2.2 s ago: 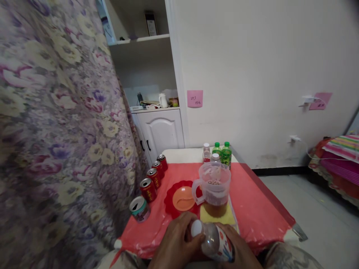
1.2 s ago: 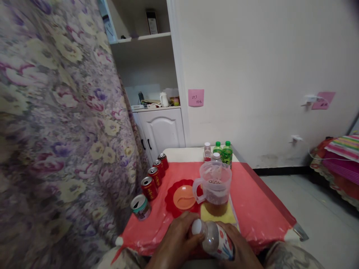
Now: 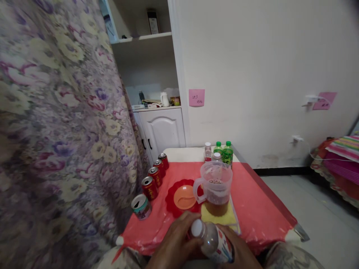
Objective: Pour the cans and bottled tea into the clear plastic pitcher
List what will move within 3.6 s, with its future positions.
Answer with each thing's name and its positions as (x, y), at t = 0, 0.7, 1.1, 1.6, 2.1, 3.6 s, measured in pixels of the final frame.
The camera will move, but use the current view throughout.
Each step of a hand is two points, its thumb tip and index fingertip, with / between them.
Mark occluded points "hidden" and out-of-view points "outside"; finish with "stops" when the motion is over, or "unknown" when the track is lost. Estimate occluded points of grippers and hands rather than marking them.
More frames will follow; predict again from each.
left hand: (200, 244)/(204, 219) (202, 224)/(197, 231) (201, 221)/(198, 226) (204, 235)/(202, 227) (197, 243)/(206, 224) (202, 234)/(204, 212)
right hand: outside/(211, 228) (221, 266)/(211, 226) (221, 262)/(214, 224) (224, 268)/(213, 227) outside/(211, 229) outside/(211, 225)

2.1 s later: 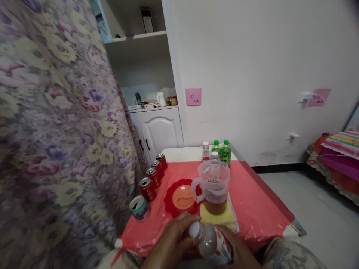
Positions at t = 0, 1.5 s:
left hand: (195, 243)/(204, 224) (200, 234)/(201, 211)

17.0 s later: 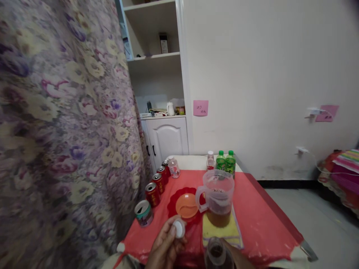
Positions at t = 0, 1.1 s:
clear tea bottle: (218, 256) (254, 216)
white bottle cap: (179, 229) (163, 222)
left hand: (175, 226)/(178, 218) (168, 222)/(163, 215)
right hand: (212, 263)/(204, 250) (247, 221)/(250, 211)

